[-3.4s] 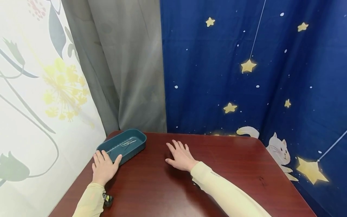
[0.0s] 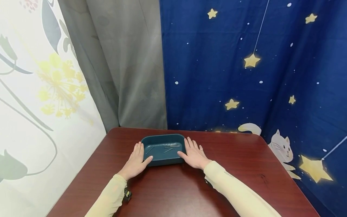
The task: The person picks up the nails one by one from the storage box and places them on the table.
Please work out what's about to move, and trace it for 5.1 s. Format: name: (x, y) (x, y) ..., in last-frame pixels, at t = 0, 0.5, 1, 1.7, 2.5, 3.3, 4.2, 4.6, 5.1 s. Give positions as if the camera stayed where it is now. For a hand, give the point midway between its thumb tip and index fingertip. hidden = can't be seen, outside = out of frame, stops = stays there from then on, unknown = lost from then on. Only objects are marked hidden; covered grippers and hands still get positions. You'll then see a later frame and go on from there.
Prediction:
teal plastic storage box: (164, 149) (171, 150) (177, 152) (182, 155) (184, 156) stops
thin silver nail: (169, 150) (169, 150) (169, 150) (169, 150) (169, 150) (169, 150) (187, 157) (188, 157) (192, 154)

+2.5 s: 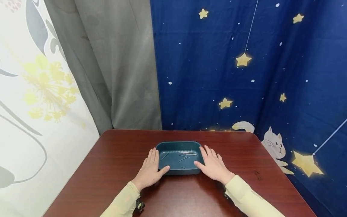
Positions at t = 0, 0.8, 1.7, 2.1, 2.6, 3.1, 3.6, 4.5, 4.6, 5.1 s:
thin silver nail: (184, 159) (184, 159) (184, 159) (185, 158) (188, 155) (196, 150) (210, 148) (223, 161) stops
right hand: (195, 155) (186, 158) (186, 160) (188, 161) (191, 158) (199, 154) (212, 152) (227, 165) stops

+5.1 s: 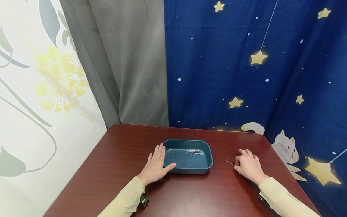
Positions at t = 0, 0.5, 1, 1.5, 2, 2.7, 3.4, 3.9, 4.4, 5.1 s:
thin silver nail: (189, 167) (189, 167) (189, 167) (189, 167) (189, 167) (189, 167) (192, 166) (192, 161) (195, 154) (208, 150)
right hand: (235, 168) (233, 166) (224, 154) (205, 151) (192, 162) (192, 168) (194, 166) (193, 162) (197, 158) (210, 154)

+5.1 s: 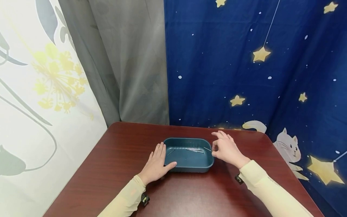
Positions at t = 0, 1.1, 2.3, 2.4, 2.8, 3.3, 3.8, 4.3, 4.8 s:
thin silver nail: (209, 149) (232, 156) (234, 159) stops
right hand: (211, 153) (235, 160) (236, 161) (235, 160) (222, 149) (204, 146) (199, 151) (200, 153) (200, 154)

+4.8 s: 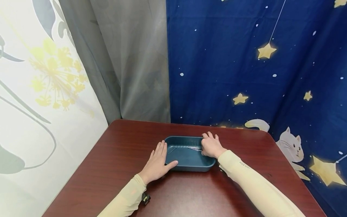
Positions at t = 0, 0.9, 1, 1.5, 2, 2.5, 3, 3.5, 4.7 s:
thin silver nail: (198, 149) (199, 149) (199, 148) (203, 144) (213, 142) (228, 141) (238, 148) (239, 155) (240, 158)
right hand: (201, 153) (202, 151) (202, 151) (207, 146) (216, 144) (231, 144) (241, 152) (243, 158) (241, 152)

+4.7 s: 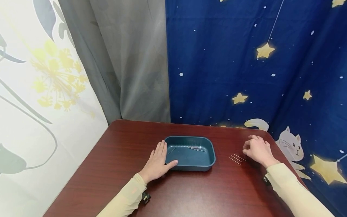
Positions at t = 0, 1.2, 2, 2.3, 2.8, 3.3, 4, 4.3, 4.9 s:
thin silver nail: hidden hidden hidden hidden (198, 149) (200, 146) (208, 144) (215, 143) (231, 147)
right hand: (241, 151) (204, 146) (200, 151) (201, 152) (201, 152) (202, 150) (211, 147) (218, 146) (234, 149)

